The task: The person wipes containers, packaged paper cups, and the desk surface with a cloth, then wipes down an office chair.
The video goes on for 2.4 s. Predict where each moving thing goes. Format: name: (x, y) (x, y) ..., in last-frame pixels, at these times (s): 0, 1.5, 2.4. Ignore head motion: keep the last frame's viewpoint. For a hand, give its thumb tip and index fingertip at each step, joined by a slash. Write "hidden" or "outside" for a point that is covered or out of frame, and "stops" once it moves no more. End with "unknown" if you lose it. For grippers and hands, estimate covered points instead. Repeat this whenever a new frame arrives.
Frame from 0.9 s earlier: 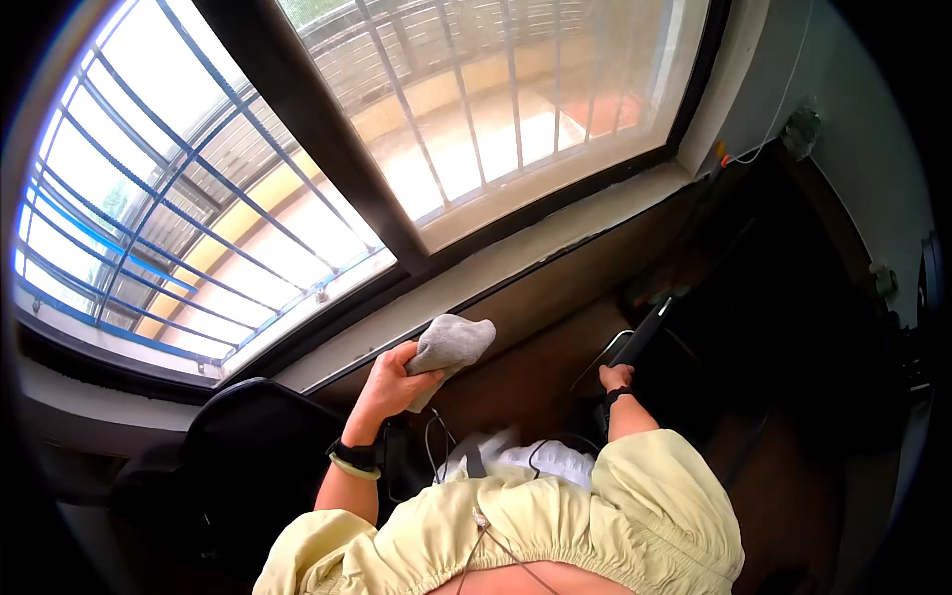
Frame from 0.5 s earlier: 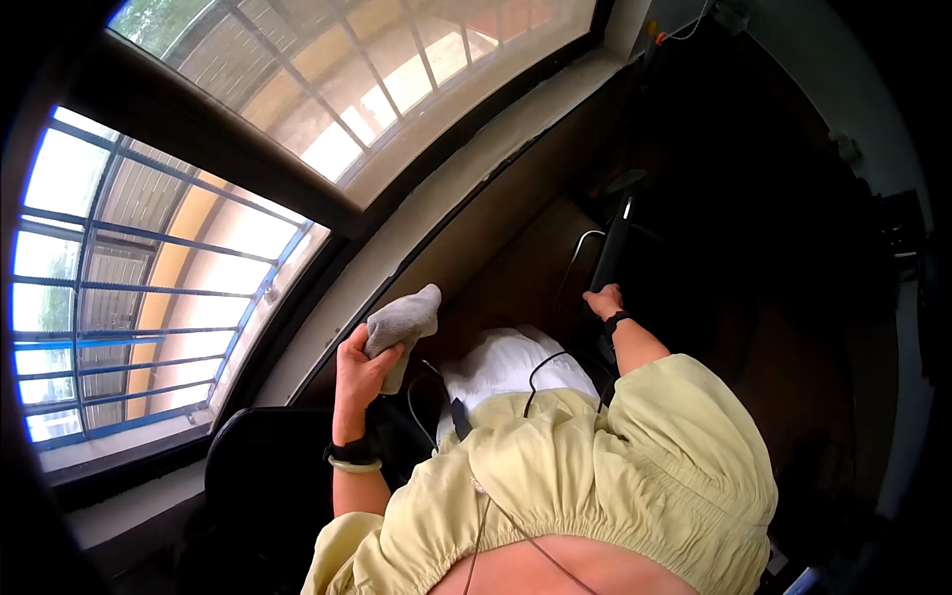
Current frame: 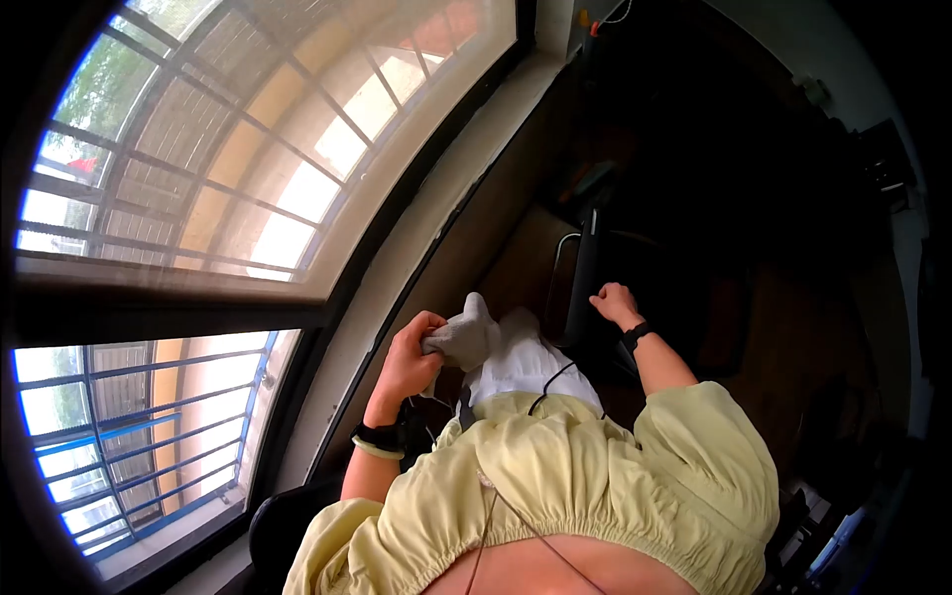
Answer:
grey cleaning cloth: (464, 336) (531, 290) (481, 219)
black office chair with chrome frame: (591, 277) (640, 309) (661, 231)
left hand: (438, 355)/(446, 335) (505, 292)/(524, 271) (459, 234)/(474, 204)
right hand: (590, 300)/(603, 286) (629, 331)/(642, 343) (624, 215)/(626, 237)

